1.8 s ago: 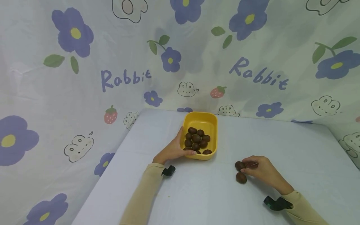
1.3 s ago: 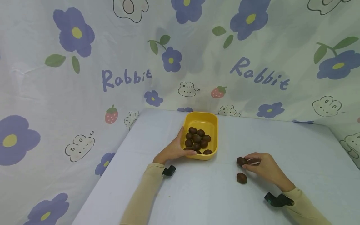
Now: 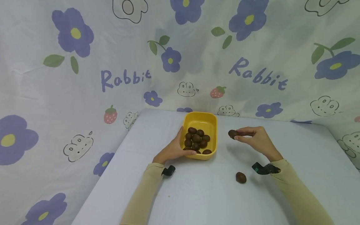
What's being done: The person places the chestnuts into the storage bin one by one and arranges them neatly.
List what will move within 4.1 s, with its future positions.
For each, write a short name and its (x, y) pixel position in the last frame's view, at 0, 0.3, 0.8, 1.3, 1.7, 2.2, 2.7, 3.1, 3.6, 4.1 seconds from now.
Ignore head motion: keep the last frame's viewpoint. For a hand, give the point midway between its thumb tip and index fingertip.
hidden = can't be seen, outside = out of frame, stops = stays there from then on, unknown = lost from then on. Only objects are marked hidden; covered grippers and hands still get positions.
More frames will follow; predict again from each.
brown chestnut: (233, 134) (227, 128) (217, 121) (208, 116) (203, 116) (198, 118) (197, 123) (198, 125) stops
right hand: (230, 135) (224, 129) (213, 121) (205, 116) (199, 117) (194, 118) (192, 122) (193, 125) (194, 128) (197, 120)

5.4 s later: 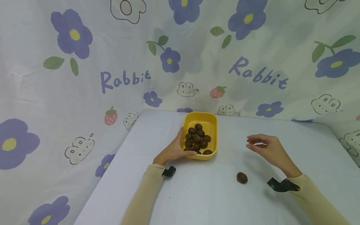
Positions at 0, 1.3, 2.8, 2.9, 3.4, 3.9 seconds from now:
brown chestnut: (242, 178) (242, 178) (235, 147) (234, 144) (224, 132) (217, 125)
right hand: (242, 143) (238, 177) (230, 150) (229, 146) (220, 134) (213, 126)

